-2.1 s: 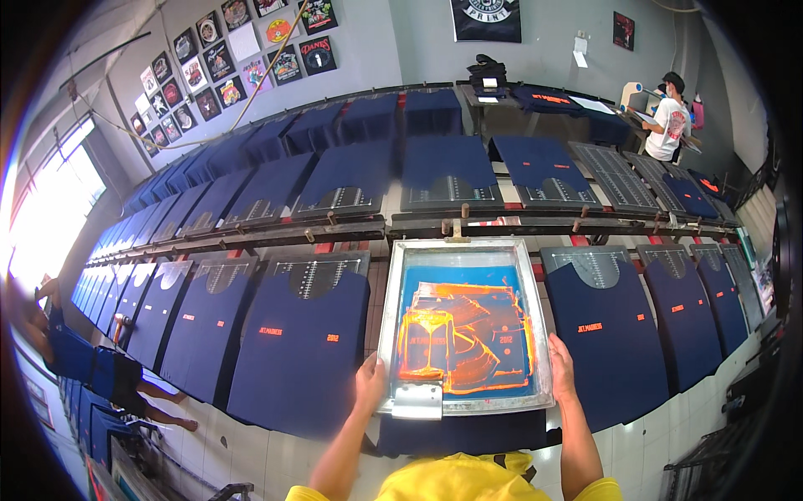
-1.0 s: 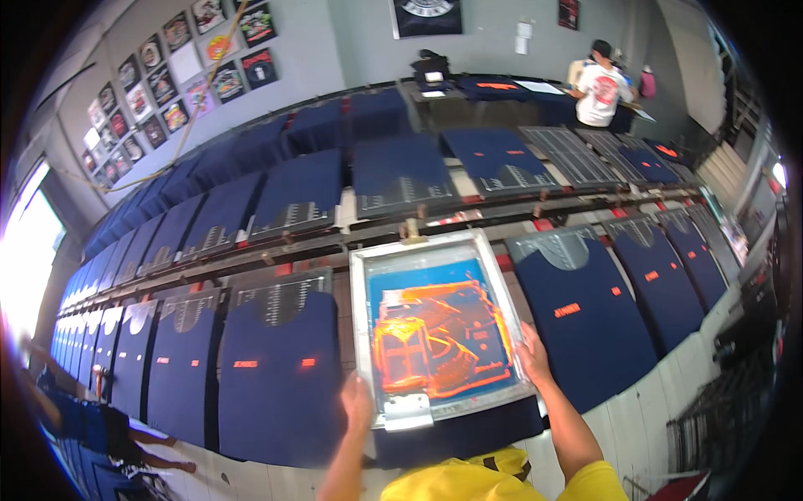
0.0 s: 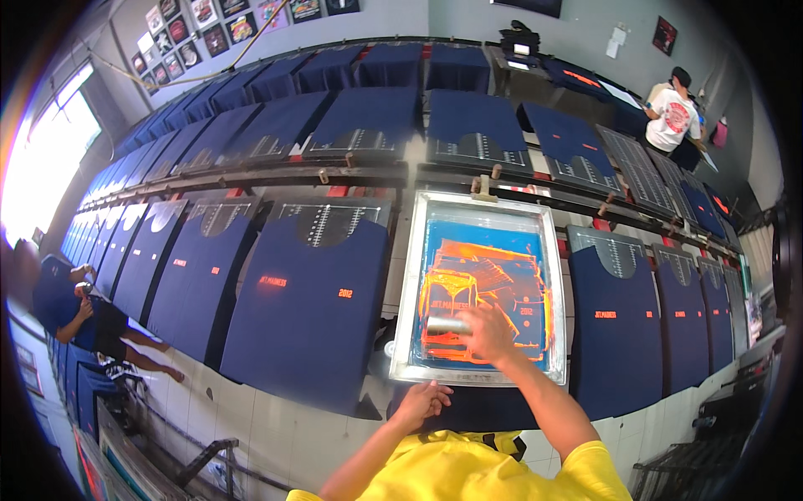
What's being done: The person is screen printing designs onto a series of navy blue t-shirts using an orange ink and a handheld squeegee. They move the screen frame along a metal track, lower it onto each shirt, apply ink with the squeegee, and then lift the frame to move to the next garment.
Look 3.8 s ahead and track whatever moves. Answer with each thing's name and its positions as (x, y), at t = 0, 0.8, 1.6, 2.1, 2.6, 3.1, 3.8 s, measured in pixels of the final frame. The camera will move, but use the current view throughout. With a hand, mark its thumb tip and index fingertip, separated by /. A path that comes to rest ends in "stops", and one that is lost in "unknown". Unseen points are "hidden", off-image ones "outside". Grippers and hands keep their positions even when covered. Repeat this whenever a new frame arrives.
small metal squeegee: (452, 324) (456, 271) (446, 352) (450, 300) (444, 361) (451, 314) (449, 379)
left hand: (434, 380)/(448, 391) (440, 386)/(449, 401) (439, 392)/(442, 402) (431, 305)/(440, 295) (424, 377)/(436, 360) (430, 320)/(440, 307) (401, 353)/(400, 332)
right hand: (460, 335)/(461, 318) (465, 282)/(464, 267) (461, 371)/(457, 349) (466, 307)/(459, 293) (461, 369)/(456, 357) (467, 319)/(464, 306) (494, 359)/(507, 340)

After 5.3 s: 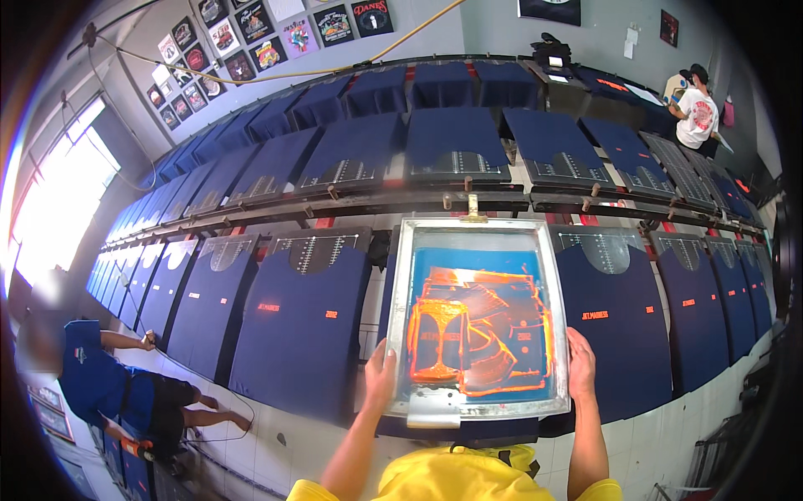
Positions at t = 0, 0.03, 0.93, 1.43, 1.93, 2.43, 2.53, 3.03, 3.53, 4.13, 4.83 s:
small metal squeegee: (434, 408) (434, 408) (434, 408) (434, 408) (432, 404) (441, 331) (442, 308) (435, 370) (431, 390) (431, 398) (434, 400)
left hand: (392, 352)/(387, 340) (391, 351)/(385, 339) (390, 350)/(387, 340) (388, 349)/(384, 339) (408, 428)/(419, 439) (431, 414)/(440, 428) (431, 415)/(439, 430) (432, 416)/(438, 431) (411, 405)/(422, 387) (409, 414)/(422, 396) (414, 416)/(423, 398)
right hand: (580, 344)/(569, 330) (579, 343)/(568, 328) (573, 339)/(567, 325) (548, 346)/(557, 326) (450, 426)/(443, 401) (455, 342)/(454, 325) (457, 319)/(455, 303) (452, 375)/(449, 359) (457, 397)/(449, 385) (455, 404)/(446, 391) (456, 407)/(447, 393)

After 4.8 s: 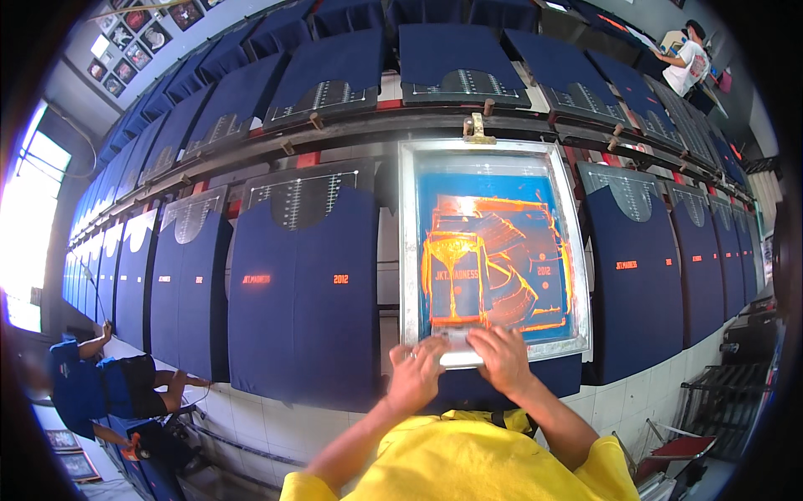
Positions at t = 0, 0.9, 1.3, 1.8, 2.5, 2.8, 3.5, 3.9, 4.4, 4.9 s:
aluminum screen printing frame: (489, 248) (489, 248) (489, 248) (490, 249) (383, 272) (294, 274) (290, 262) (286, 257) stops
small metal squeegee: (458, 347) (463, 332) (463, 343) (264, 347) (264, 347) (264, 347) (264, 347) (264, 347) (264, 347) (260, 323)
left hand: (436, 366)/(447, 347) (444, 354)/(450, 336) (438, 366)/(443, 347) (404, 292)/(398, 278) (300, 314)/(301, 296) (238, 306)/(243, 292) (236, 288)/(243, 277) (233, 291)/(240, 279) (231, 300)/(229, 283) (272, 352)/(289, 365)
right hand: (482, 353)/(472, 338) (479, 344)/(475, 328) (472, 369)/(480, 339) (582, 277)/(582, 262) (536, 325)/(521, 293) (413, 314)/(416, 286) (392, 282)/(401, 263) (394, 286)/(403, 266) (338, 307)/(350, 285) (278, 332)/(269, 315)

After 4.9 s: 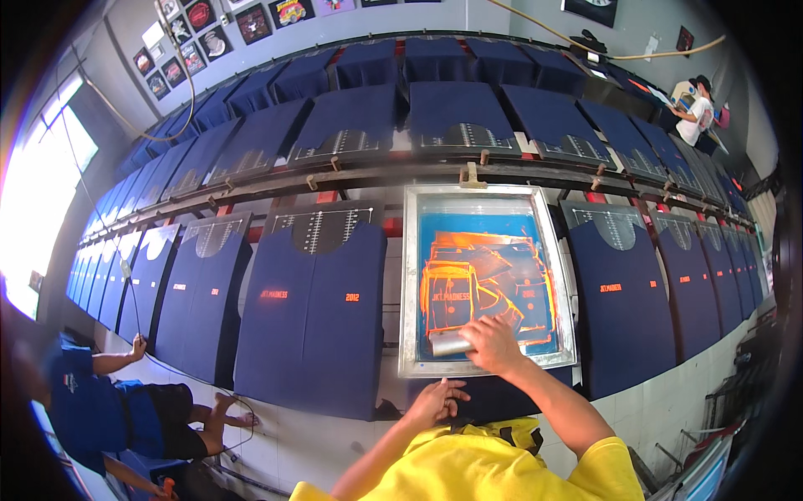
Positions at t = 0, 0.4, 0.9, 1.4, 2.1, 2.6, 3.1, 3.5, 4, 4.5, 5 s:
small metal squeegee: (454, 342) (449, 258) (451, 341) (451, 353) (450, 362) (447, 327) (448, 282) (450, 355) (448, 367) stops
left hand: (446, 376)/(463, 388) (447, 376)/(453, 391) (442, 378)/(451, 391) (430, 371)/(442, 350) (432, 379)/(443, 362) (423, 338)/(438, 321) (428, 288)/(437, 276) (428, 366)/(441, 350) (413, 362)/(415, 341) (391, 320)/(387, 311) (395, 320)/(387, 308)
right hand: (470, 350)/(463, 333) (462, 270)/(459, 256) (467, 353)/(459, 335) (467, 357)/(462, 344) (466, 365)/(462, 351) (466, 327)/(460, 315) (465, 285)/(459, 277) (466, 357)/(461, 345) (477, 360)/(489, 334) (553, 310)/(557, 296) (588, 313)/(572, 298)

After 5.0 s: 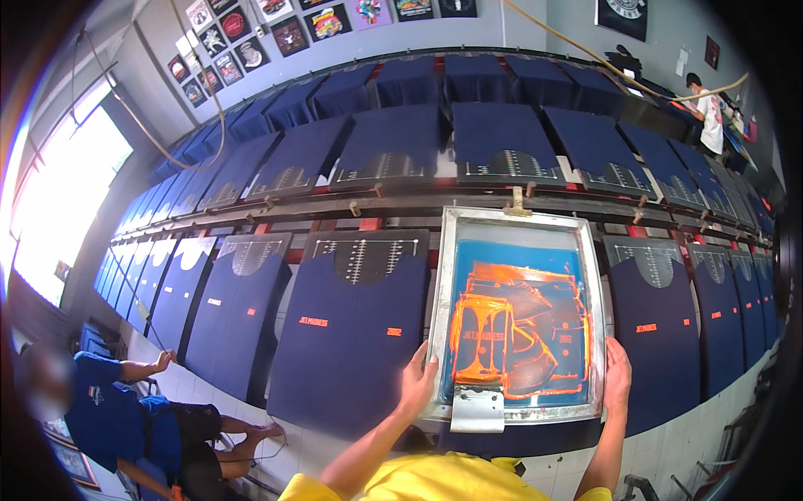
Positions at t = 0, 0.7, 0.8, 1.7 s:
aluminum screen printing frame: (518, 313) (387, 318) (372, 318) (362, 309)
left hand: (434, 357)/(426, 342) (304, 352)/(308, 339) (293, 350)/(297, 338) (286, 331)/(292, 324)
right hand: (625, 355)/(610, 339) (486, 382)/(485, 359) (466, 375)/(468, 354) (443, 349)/(446, 333)

